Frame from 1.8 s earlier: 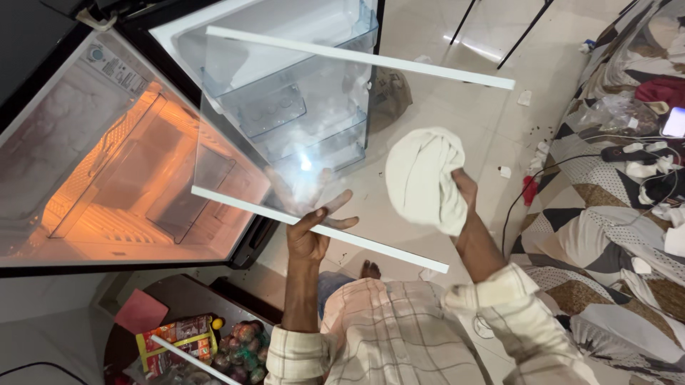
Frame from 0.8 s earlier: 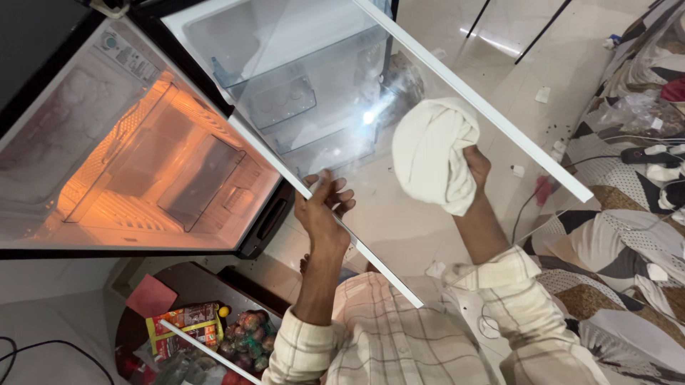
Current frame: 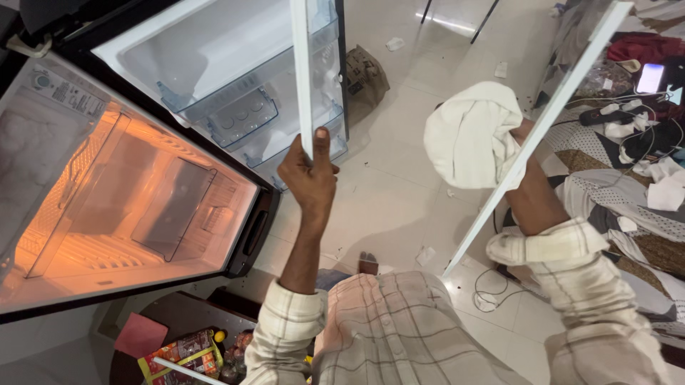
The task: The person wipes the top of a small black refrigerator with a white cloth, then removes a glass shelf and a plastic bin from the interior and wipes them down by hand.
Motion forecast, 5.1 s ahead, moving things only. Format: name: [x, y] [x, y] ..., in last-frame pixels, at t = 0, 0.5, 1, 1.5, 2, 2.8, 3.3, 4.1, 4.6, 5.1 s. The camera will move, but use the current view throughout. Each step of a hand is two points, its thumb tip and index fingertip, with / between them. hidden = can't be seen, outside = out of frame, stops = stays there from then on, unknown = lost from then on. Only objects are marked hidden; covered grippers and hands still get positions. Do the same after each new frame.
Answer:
glass shelf with white trim: [417, 118] [401, 119] [331, 149] [309, 161] [230, 210] [178, 256] [187, 270] [187, 347] [191, 335] [235, 297]
white cloth: [473, 137] [448, 133] [380, 209] [300, 223] [281, 235] [233, 286] [213, 299] [234, 209] [295, 229] [326, 275]
left hand: [320, 131]/[326, 136] [296, 149]/[314, 169] [226, 194]/[254, 202] [217, 216]/[244, 217] [163, 272]/[185, 267] [124, 347]/[161, 334] [110, 374]/[148, 360] outside outside [241, 362]/[248, 348]
right hand: [501, 128]/[479, 114] [497, 99]/[479, 82] [378, 163]/[370, 134] [287, 209]/[275, 176] [277, 242]/[257, 224] [233, 305]/[208, 293] [199, 307]/[181, 300] [203, 175]/[193, 190] [285, 207]/[277, 209] [330, 288]/[307, 272]

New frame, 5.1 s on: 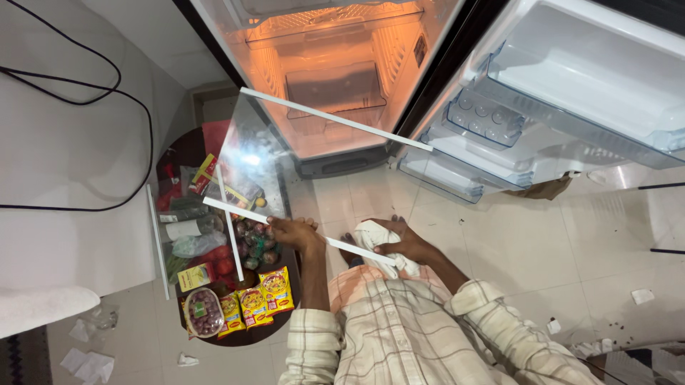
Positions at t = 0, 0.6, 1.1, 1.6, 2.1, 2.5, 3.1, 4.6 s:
glass shelf with white trim: [316, 180] [354, 181] [327, 161] [329, 145] [339, 139] [344, 138] [349, 127] [337, 97]
white cloth: [381, 243] [421, 235] [398, 233] [381, 203] [391, 199] [394, 190] [393, 173] [373, 139]
left hand: [271, 219]/[283, 217] [288, 213]/[273, 188] [288, 204]/[265, 185] [296, 193]/[272, 173] [306, 184]/[288, 164] [311, 181]/[295, 165] [314, 170]/[301, 157] [305, 138]/[292, 128]
right hand: [375, 254]/[370, 225] [423, 242]/[408, 218] [396, 208]/[387, 215] [385, 176]/[374, 172] [391, 177]/[384, 179] [389, 165]/[384, 169] [384, 149]/[379, 152] [367, 118]/[363, 120]

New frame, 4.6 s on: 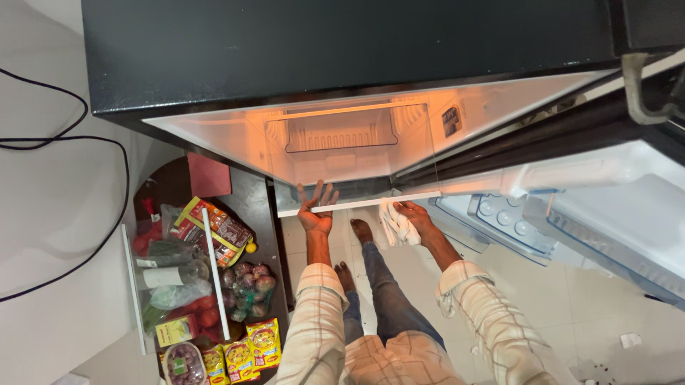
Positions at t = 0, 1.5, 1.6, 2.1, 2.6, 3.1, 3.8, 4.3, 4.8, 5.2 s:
glass shelf with white trim: [353, 157] hidden hidden hidden hidden [437, 262] stops
white cloth: [397, 222] hidden hidden hidden [387, 188] [381, 182] [388, 183] [410, 199] [475, 266] [509, 325]
clear plastic bin: [340, 134] [340, 134] [340, 134] [340, 134] [340, 134] [340, 134] [347, 149] [370, 179] [388, 236] [407, 255]
left hand: [315, 201]/[299, 184] [301, 120]/[305, 111] [300, 114]/[304, 106] [301, 106]/[306, 98] [320, 172]/[326, 170] [341, 167]/[342, 182] [350, 164]/[347, 166] [370, 204]/[374, 200] [368, 252]/[359, 233] [365, 253]/[371, 234]
right hand: [391, 198]/[386, 196] [402, 127]/[396, 127] [406, 125]/[399, 125] [436, 142]/[426, 140] [398, 164]/[383, 165] [387, 188]/[387, 175] [391, 187]/[401, 172] [407, 208]/[427, 188] [461, 277]/[502, 265] [498, 335]/[537, 315]

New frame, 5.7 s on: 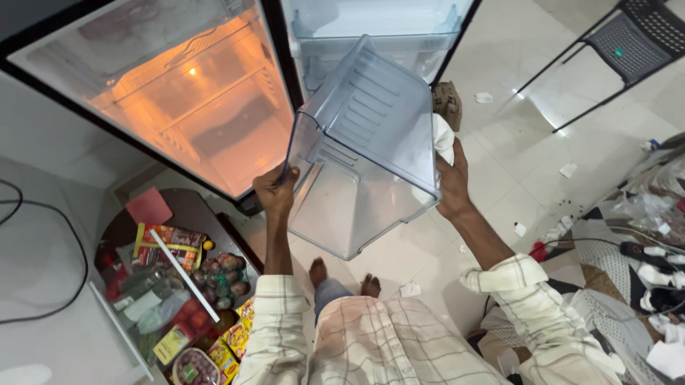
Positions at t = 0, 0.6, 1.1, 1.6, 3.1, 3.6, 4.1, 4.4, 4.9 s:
white cloth: [441, 139] [427, 142] [430, 124] [412, 164] [418, 154] [422, 161] [487, 176] [444, 175] [380, 77]
clear plastic bin: [362, 150] [331, 109] [348, 126] [416, 150] [375, 169] [372, 195] [358, 202] [366, 206] [369, 182]
left hand: [296, 167]/[290, 177] [282, 113]/[285, 110] [301, 96]/[305, 97] [365, 125]/[352, 109] [316, 133]/[366, 125] [333, 134]/[390, 156] [335, 152]/[369, 172] [327, 146]/[362, 155] [318, 125]/[340, 124]
right hand: [431, 152]/[437, 132] [431, 135]/[422, 126] [436, 122]/[432, 114] [429, 152]/[410, 150] [415, 151]/[436, 146] [424, 158]/[443, 159] [497, 185]/[513, 175] [436, 190]/[475, 158] [347, 102]/[362, 64]

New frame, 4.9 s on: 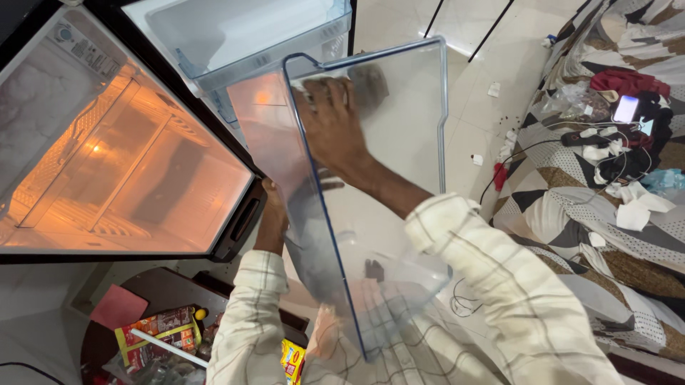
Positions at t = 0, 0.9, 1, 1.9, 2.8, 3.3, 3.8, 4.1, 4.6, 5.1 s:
white cloth: [321, 91] [318, 133] [316, 137] [334, 90] [356, 236] [315, 212] [389, 173] [385, 71] [360, 92] [384, 122]
clear plastic bin: [353, 192] [378, 164] [373, 164] [386, 161] [372, 148] [355, 154] [307, 135] [299, 140] [329, 152] [321, 144]
left hand: [279, 157]/[300, 145] [312, 160]/[321, 151] [310, 161]/[317, 152] [316, 186]/[309, 124] [305, 174]/[292, 111] [298, 178]/[297, 113] [268, 179]/[247, 133] [282, 164]/[227, 137] [335, 172]/[258, 134] [315, 168]/[252, 138]
right hand: [298, 129]/[297, 87] [320, 135]/[313, 104] [318, 140]/[318, 108] [347, 100]/[354, 56] [376, 229]/[349, 215] [348, 231]/[320, 201] [410, 175]/[392, 165] [394, 103]/[406, 63] [376, 98]/[387, 66] [396, 121]/[393, 106]

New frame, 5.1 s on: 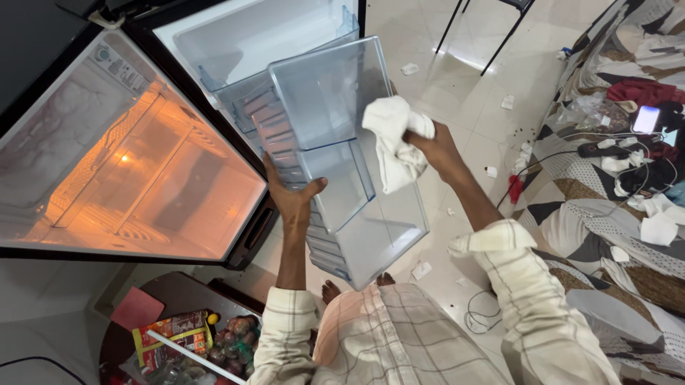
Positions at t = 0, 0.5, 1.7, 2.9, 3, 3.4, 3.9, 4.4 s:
white cloth: [394, 139] [394, 144] [371, 226] [405, 248] [408, 243] [385, 171] [407, 126] [413, 136]
clear plastic bin: [332, 160] [340, 166] [390, 168] [372, 190] [375, 185] [379, 191] [409, 198] [426, 207]
left hand: [326, 184]/[265, 154] [316, 198]/[281, 178] [332, 114]/[323, 92] [335, 165]/[337, 162] [332, 165]/[333, 167] [334, 186]/[328, 191] [357, 200]/[350, 205] [375, 211]/[369, 212]
right hand: [406, 138]/[402, 123] [407, 131]/[404, 125] [378, 228]/[401, 195] [402, 238]/[409, 211] [405, 232]/[410, 207] [392, 165]/[415, 156] [409, 137]/[432, 127] [413, 122]/[426, 123]

